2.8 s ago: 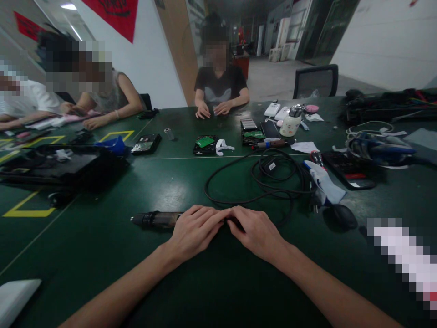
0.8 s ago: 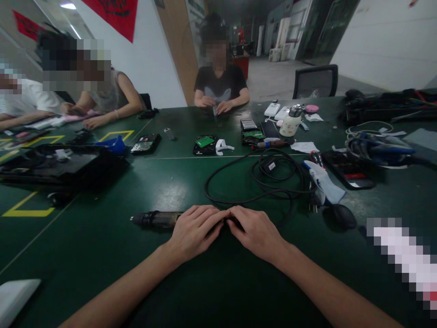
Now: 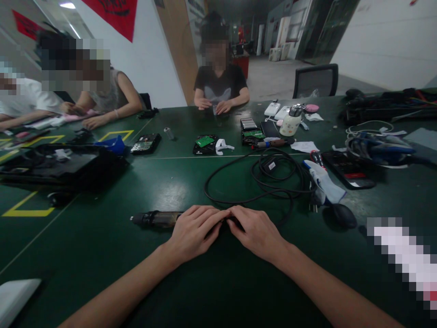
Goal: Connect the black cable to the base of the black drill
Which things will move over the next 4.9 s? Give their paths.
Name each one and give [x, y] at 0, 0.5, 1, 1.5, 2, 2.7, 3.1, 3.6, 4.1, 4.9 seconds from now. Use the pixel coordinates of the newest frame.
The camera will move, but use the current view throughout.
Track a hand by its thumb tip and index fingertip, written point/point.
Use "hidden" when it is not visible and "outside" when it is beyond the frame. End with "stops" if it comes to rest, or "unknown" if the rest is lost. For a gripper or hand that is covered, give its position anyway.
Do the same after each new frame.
left hand: [219, 224]/[230, 210] [220, 222]/[229, 209] [219, 225]/[229, 211] [219, 224]/[229, 210] [219, 230]/[231, 219] [219, 225]/[231, 211] stops

